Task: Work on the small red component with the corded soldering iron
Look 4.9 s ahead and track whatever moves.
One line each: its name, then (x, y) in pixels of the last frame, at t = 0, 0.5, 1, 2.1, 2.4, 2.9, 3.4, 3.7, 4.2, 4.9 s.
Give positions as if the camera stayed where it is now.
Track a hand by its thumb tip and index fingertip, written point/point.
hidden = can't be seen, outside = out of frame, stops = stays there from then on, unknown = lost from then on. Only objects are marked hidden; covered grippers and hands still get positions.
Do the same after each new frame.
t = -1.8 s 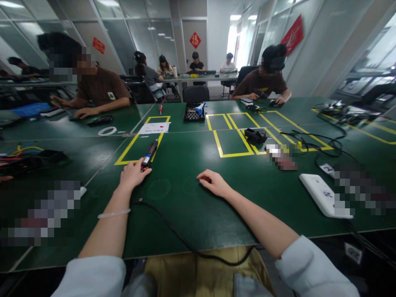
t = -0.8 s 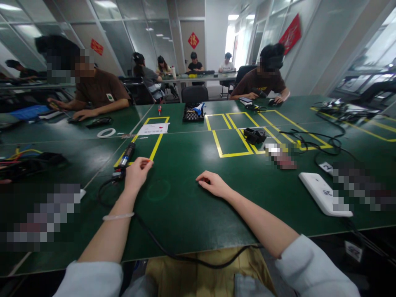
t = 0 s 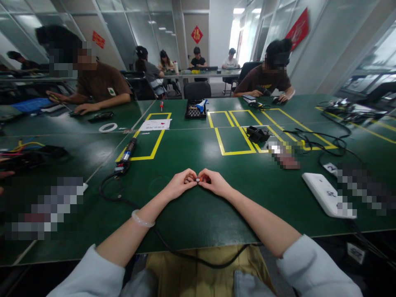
black corded soldering iron: (127, 155) (127, 155) (127, 155) (129, 155) (151, 154) (201, 161) (202, 160) (202, 161) (192, 156) (116, 156)
small red component: (197, 179) (197, 177) (198, 178) (198, 178) (198, 178) (206, 174) (203, 175) (202, 174) hidden hidden
left hand: (197, 184)/(197, 179) (198, 181)/(197, 177) (197, 181)/(198, 179) (138, 166)/(129, 160) (158, 167)/(151, 160) (202, 179)/(200, 163) (203, 180)/(200, 163) (204, 179)/(200, 162) (193, 171)/(190, 158) (121, 165)/(111, 163)
right hand: (200, 184)/(198, 180) (200, 181)/(198, 178) (199, 181)/(199, 176) (200, 181)/(199, 178) (200, 181)/(200, 177) (207, 176)/(208, 174) (204, 177)/(205, 175) (205, 174)/(205, 175) (206, 174)/(204, 175) (205, 176)/(203, 178)

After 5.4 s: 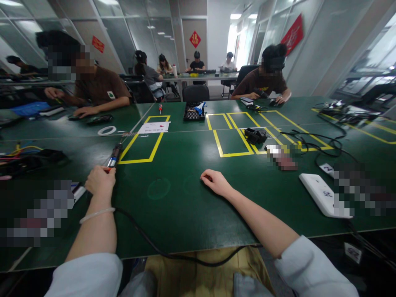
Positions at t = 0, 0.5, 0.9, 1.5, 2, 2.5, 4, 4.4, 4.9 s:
black corded soldering iron: (113, 160) (113, 160) (113, 160) (113, 160) (113, 160) (113, 160) (134, 159) (179, 159) (197, 162)
small red component: (107, 170) (110, 162) (187, 166) (199, 179) (199, 179) (198, 178) (201, 176) stops
left hand: (115, 169)/(109, 170) (119, 162)/(113, 162) (187, 170)/(189, 165) (199, 177)/(198, 180) (200, 182)/(198, 179) (198, 181)/(197, 178) (146, 169)/(135, 165) (185, 175)/(180, 163) (200, 182)/(198, 166)

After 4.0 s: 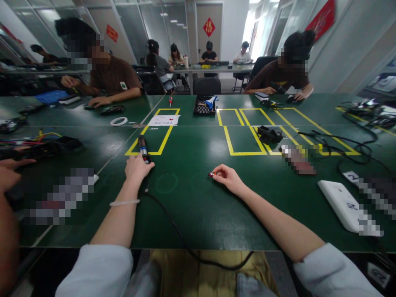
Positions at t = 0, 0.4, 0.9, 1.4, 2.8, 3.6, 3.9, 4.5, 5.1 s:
black corded soldering iron: (144, 152) (191, 156) (211, 160) (210, 160) (128, 152) stops
small red component: (212, 174) (212, 173) (211, 174) (209, 174) hidden (207, 181) stops
left hand: (155, 163)/(145, 157) (194, 172)/(190, 158) (210, 180)/(208, 163) (212, 177)/(206, 160) (133, 163)/(122, 157) (207, 181)/(210, 174) (206, 178)/(209, 176) (208, 184)/(207, 181) (208, 186)/(206, 181)
right hand: (212, 177)/(214, 174) (214, 177)/(215, 173) (214, 177)/(215, 177) (215, 175)/(212, 174) (214, 179)/(212, 180) (210, 184)/(207, 177) (210, 183)/(209, 180) (210, 181)/(209, 180) (209, 185)/(209, 181)

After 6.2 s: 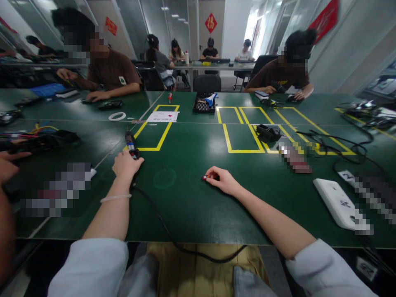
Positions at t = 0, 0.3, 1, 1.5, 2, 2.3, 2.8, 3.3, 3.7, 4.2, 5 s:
black corded soldering iron: (131, 146) (152, 146) (203, 159) (205, 158) (204, 157) (190, 151) (133, 145) (129, 143) stops
left hand: (144, 157)/(131, 153) (161, 160)/(152, 154) (201, 179)/(202, 163) (204, 180)/(204, 161) (202, 174)/(201, 158) (188, 165)/(185, 152) (140, 153)/(129, 149) (132, 152)/(127, 153) (194, 167)/(197, 163) (206, 174)/(205, 178) (199, 170)/(200, 169)

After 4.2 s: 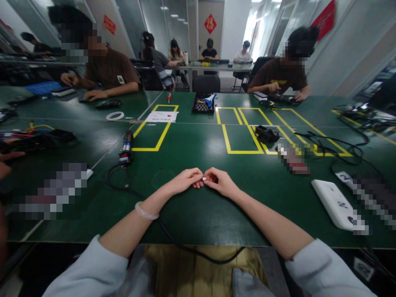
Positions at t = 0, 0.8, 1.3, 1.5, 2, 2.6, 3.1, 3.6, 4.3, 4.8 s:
black corded soldering iron: (127, 147) (127, 147) (127, 146) (125, 146) (151, 147) (204, 162) (206, 162) (205, 157) (134, 145) (128, 145)
left hand: (205, 176)/(204, 180) (198, 171)/(199, 170) (139, 157)/(125, 151) (137, 160)/(124, 153) (160, 162)/(151, 154) (198, 182)/(202, 164) (203, 182)/(205, 164) (199, 175)/(200, 160) (138, 157)/(130, 149) (131, 156)/(124, 157)

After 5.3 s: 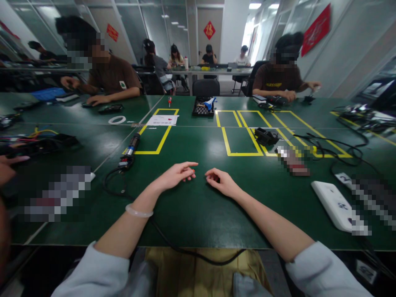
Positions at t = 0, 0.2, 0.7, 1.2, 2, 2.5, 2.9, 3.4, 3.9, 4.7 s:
black corded soldering iron: (130, 151) (130, 151) (130, 151) (130, 151) (130, 151) (131, 150) (132, 150) (156, 150) (201, 162) (207, 166)
small red component: hidden (202, 187) (203, 181) (203, 181) (203, 181) (203, 183) (203, 183) (203, 182) (206, 178) (202, 180)
left hand: (193, 171)/(197, 165) (203, 184)/(207, 171) (203, 180)/(202, 182) (203, 183)/(202, 182) (201, 178)/(199, 179) (138, 157)/(126, 152) (139, 159)/(129, 154) (162, 162)/(155, 156) (198, 179)/(198, 163) (205, 185)/(206, 166)
right hand: (207, 182)/(205, 177) (204, 189)/(202, 182) (205, 184)/(205, 181) (206, 183)/(205, 181) (206, 185)/(205, 181) (206, 185)/(205, 182) (206, 184)/(205, 182) (206, 185)/(205, 181) (208, 181)/(208, 178) (204, 183)/(202, 183)

